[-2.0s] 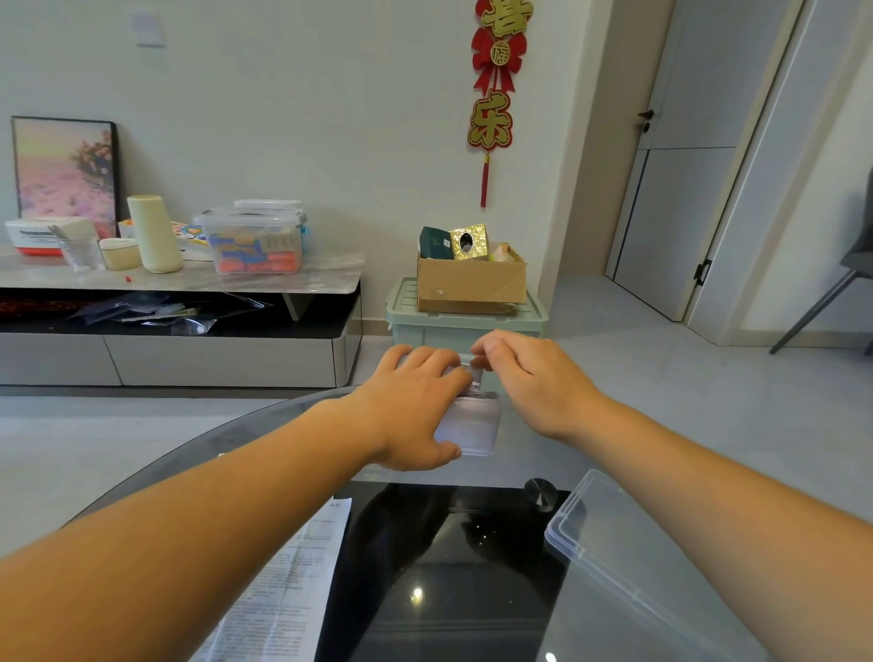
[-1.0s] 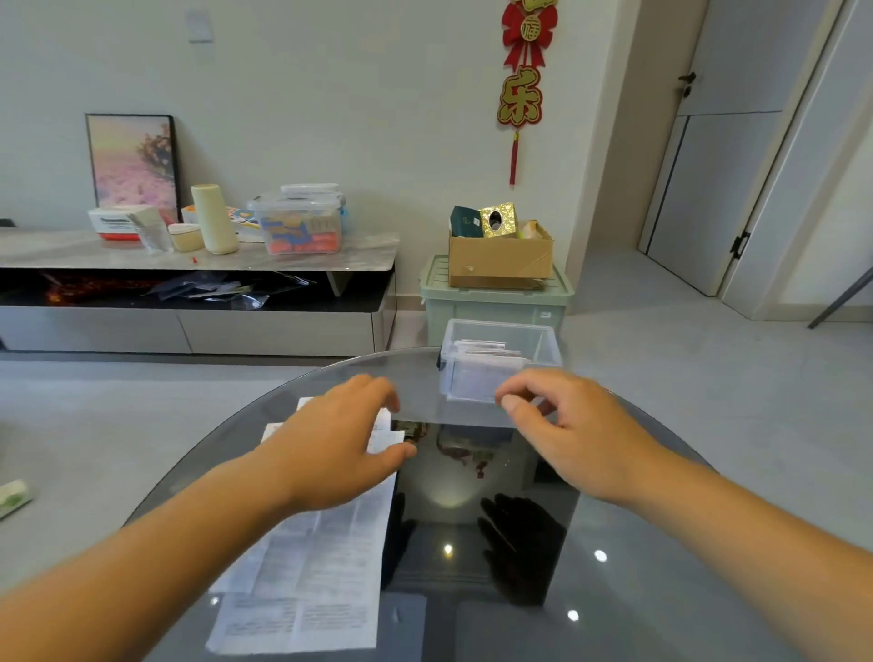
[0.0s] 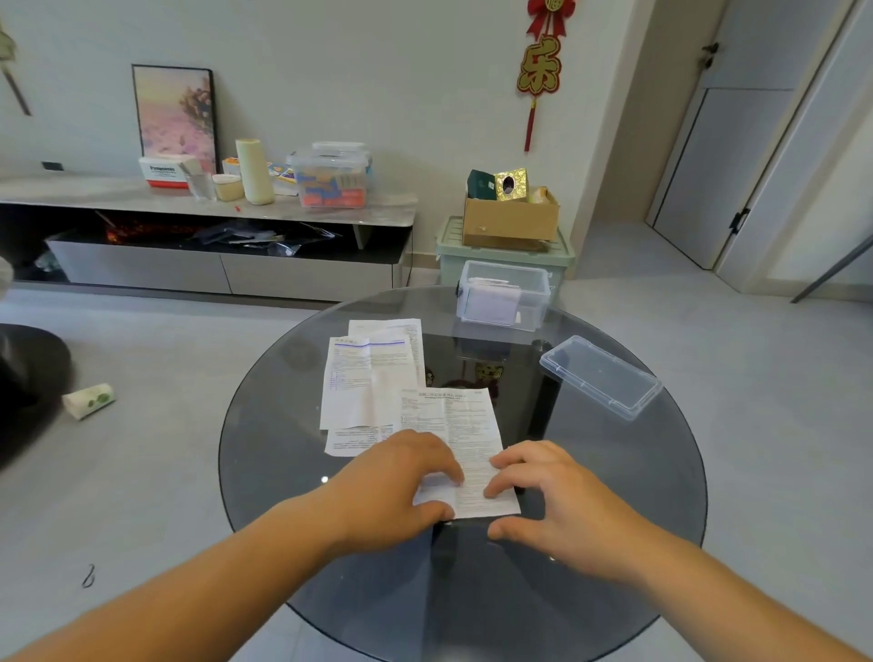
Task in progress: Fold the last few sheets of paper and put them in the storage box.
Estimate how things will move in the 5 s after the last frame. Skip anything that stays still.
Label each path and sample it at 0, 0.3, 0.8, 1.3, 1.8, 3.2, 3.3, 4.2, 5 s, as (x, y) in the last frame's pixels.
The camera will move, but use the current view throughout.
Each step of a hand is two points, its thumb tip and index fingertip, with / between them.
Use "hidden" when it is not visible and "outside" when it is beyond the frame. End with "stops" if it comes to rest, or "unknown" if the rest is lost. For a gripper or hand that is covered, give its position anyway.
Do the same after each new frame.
white leaflet with dense black print: (453, 448) (452, 451) (456, 451) (453, 446) (457, 444) (466, 448) (464, 446) (484, 446) (472, 448)
left hand: (459, 504)/(469, 471) (456, 511)/(465, 484) (455, 514)/(462, 478) (453, 498)/(463, 468) (459, 455)/(452, 464) (459, 471)/(446, 422) (461, 471)/(446, 422) (469, 421)/(472, 420) (485, 429)/(463, 470)
right hand: (482, 529)/(478, 495) (478, 521)/(486, 504) (478, 512)/(494, 507) (476, 516)/(475, 481) (473, 461)/(472, 460) (495, 432)/(507, 400) (486, 425)/(502, 398) (507, 399)/(508, 410) (491, 459)/(488, 469)

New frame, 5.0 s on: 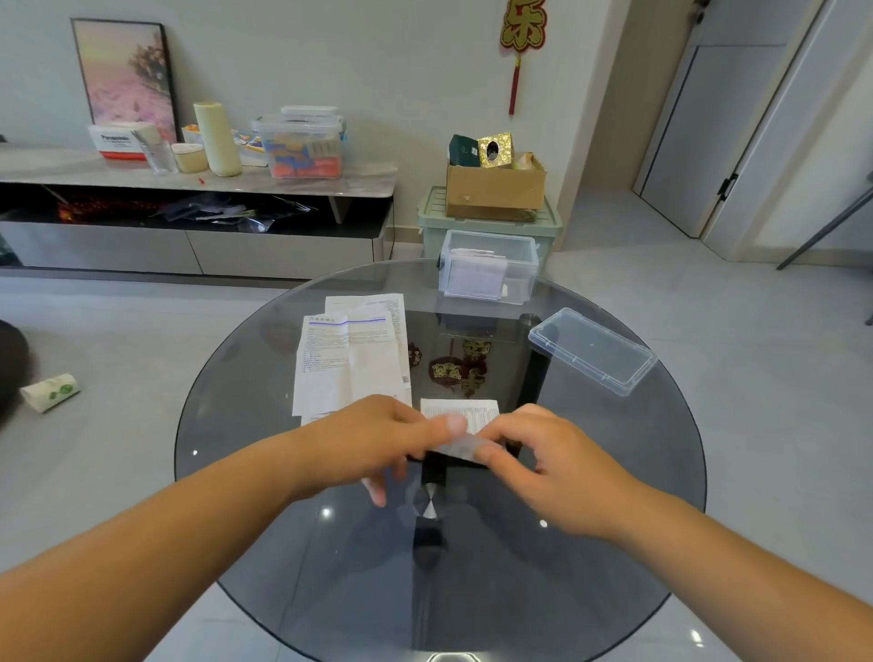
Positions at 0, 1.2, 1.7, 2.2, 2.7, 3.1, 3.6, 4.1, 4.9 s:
white leaflet with dense black print: (460, 429) (459, 426) (457, 421) (463, 384) (472, 435) (461, 441) (460, 445) (463, 447) (477, 400)
left hand: (469, 415)/(447, 459) (441, 444)/(440, 416) (449, 443)/(441, 411) (458, 392)/(456, 373) (449, 434)/(446, 438) (463, 443)/(449, 412) (466, 451)/(448, 418) (459, 454)/(450, 419) (459, 405)/(461, 380)
right hand: (477, 445)/(475, 456) (484, 434)/(503, 389) (480, 413)/(500, 384) (488, 379)/(491, 390) (487, 433)/(483, 436) (464, 442)/(466, 423) (460, 449)/(466, 415) (466, 453)/(467, 419) (477, 407)/(480, 405)

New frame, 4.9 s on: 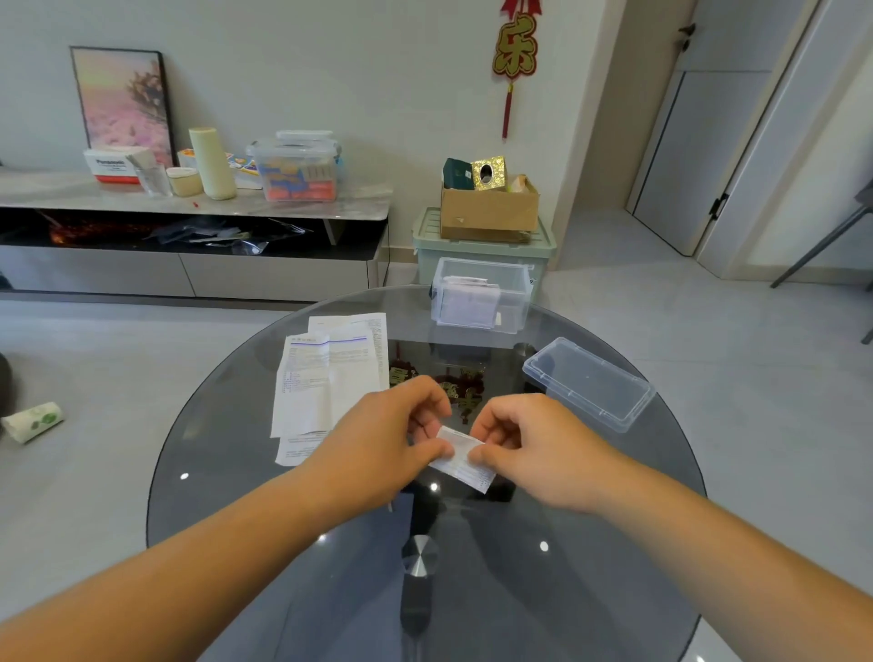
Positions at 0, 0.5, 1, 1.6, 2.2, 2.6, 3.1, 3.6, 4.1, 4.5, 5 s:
white leaflet with dense black print: (464, 459) (487, 231) (474, 249) (475, 252) (478, 263) (472, 265) (472, 265) hidden hidden hidden hidden
white leaflet with blue stripe: (327, 382) (327, 382) (327, 382) (327, 382) (327, 382) (327, 382) (327, 382) (333, 392) (394, 420) (455, 488) (458, 464)
left hand: (449, 449)/(451, 424) (478, 303)/(462, 262) (481, 322)/(474, 281) (477, 322)/(475, 285) (477, 316)/(482, 271) (477, 320)/(477, 277) (454, 299)/(445, 267) (354, 440)/(351, 389) (397, 467)/(396, 475) (459, 592)/(461, 482) (425, 475)/(415, 484)
right hand: (468, 450)/(471, 448) (501, 235)/(500, 243) (480, 253)/(478, 258) (478, 257)/(477, 264) (474, 265)/(469, 276) (486, 246)/(483, 280) (490, 260)/(486, 279) (387, 443)/(379, 406) (424, 501)/(432, 407) (478, 583)/(467, 502) (500, 479)/(493, 462)

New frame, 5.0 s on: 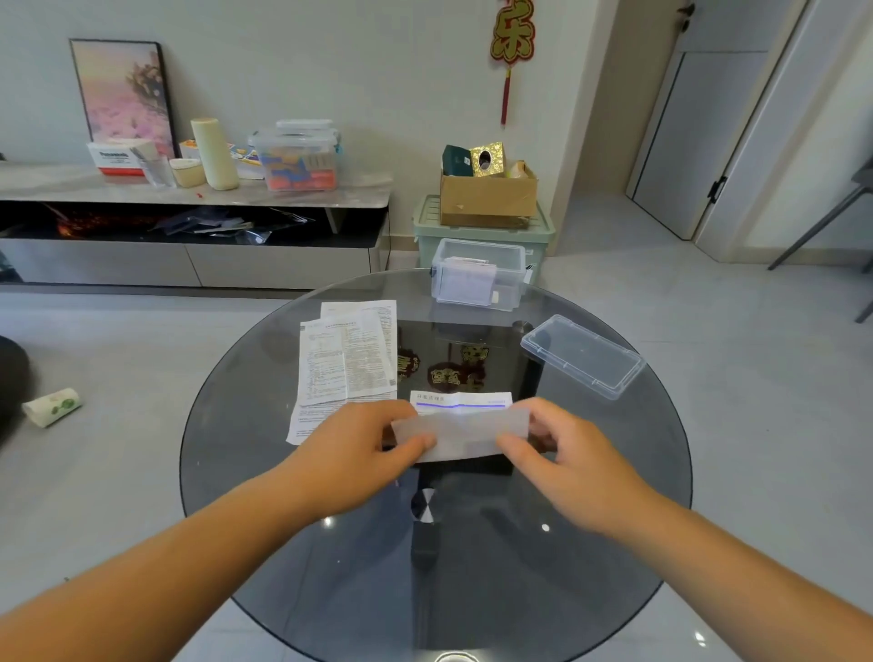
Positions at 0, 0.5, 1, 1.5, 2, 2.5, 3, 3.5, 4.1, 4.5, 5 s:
white leaflet with blue stripe: (461, 427) (468, 413) (470, 414) (468, 424) (469, 425) (466, 426) (469, 424) (472, 424) (474, 405) (478, 413) (468, 445)
left hand: (431, 433)/(422, 443) (467, 431)/(428, 352) (464, 444)/(423, 343) (464, 437)/(455, 401) (465, 440)/(456, 405) (418, 448)/(451, 421) (441, 444)/(452, 418) (448, 448)/(444, 399) (465, 368)/(474, 362) (459, 413)/(462, 417) (463, 445)/(451, 421)
right hand: (500, 436)/(494, 422) (480, 421)/(509, 360) (481, 424)/(495, 402) (471, 430)/(489, 402) (483, 434)/(503, 388) (511, 437)/(527, 382) (497, 403)/(516, 369) (499, 414)/(524, 382) (506, 378)/(496, 374) (506, 412)/(501, 417) (492, 437)/(492, 438)

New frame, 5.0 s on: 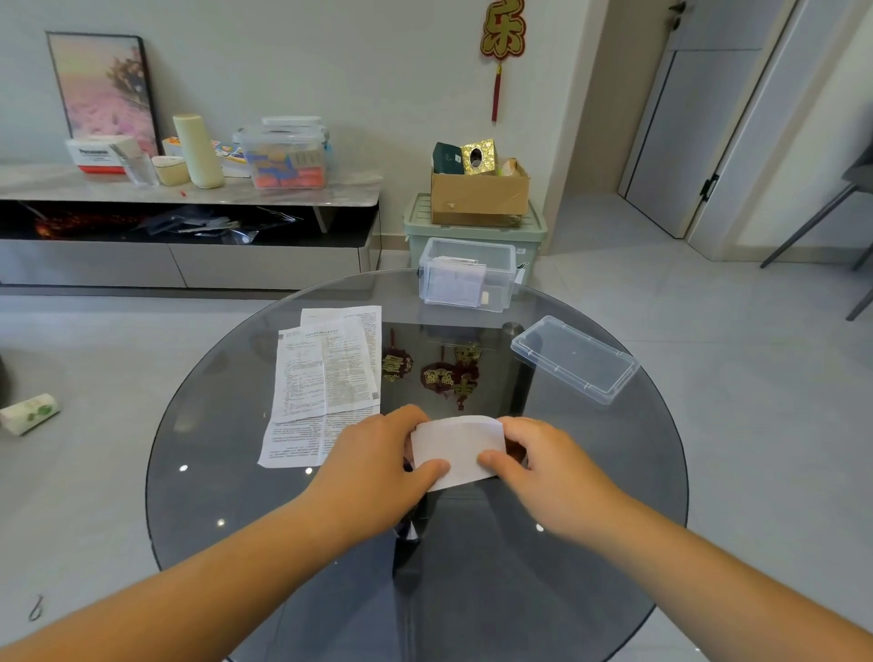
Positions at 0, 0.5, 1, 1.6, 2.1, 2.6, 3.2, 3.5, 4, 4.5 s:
left hand: (449, 456)/(436, 431) (452, 459)/(423, 426) (467, 482)/(468, 431) (466, 472)/(468, 429) (464, 460)/(469, 423) (465, 458)/(469, 420) (453, 464)/(453, 395) (454, 467)/(452, 403) (463, 467)/(452, 428) (458, 437)/(433, 448)
right hand: (480, 447)/(480, 448) (478, 434)/(486, 451) (474, 443)/(488, 433) (475, 443)/(476, 420) (483, 446)/(478, 417) (501, 454)/(497, 407) (478, 452)/(497, 407) (488, 447)/(506, 400) (479, 432)/(496, 436) (483, 438)/(500, 457)

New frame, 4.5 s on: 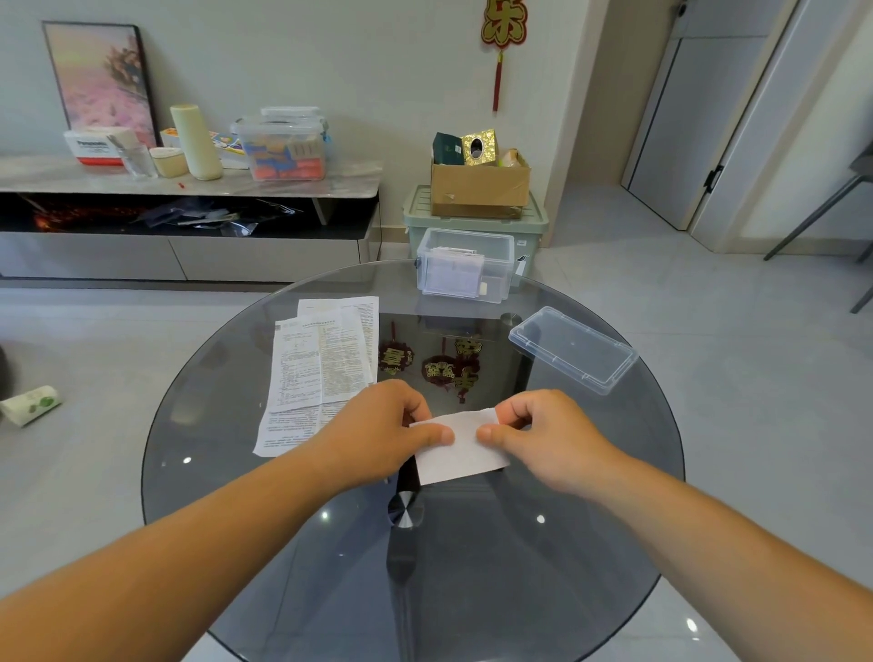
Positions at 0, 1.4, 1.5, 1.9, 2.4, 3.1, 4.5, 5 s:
left hand: (453, 426)/(428, 437) (471, 472)/(457, 435) (466, 473)/(456, 433) (436, 485)/(456, 439) (437, 483)/(456, 434) (444, 477)/(455, 411) (441, 436)/(444, 454) (468, 481)/(434, 478)
right hand: (478, 428)/(495, 446) (458, 460)/(480, 389) (475, 456)/(491, 389) (495, 446)/(487, 386) (498, 446)/(482, 411) (467, 425)/(490, 393) (457, 503)/(467, 450) (477, 439)/(473, 448)

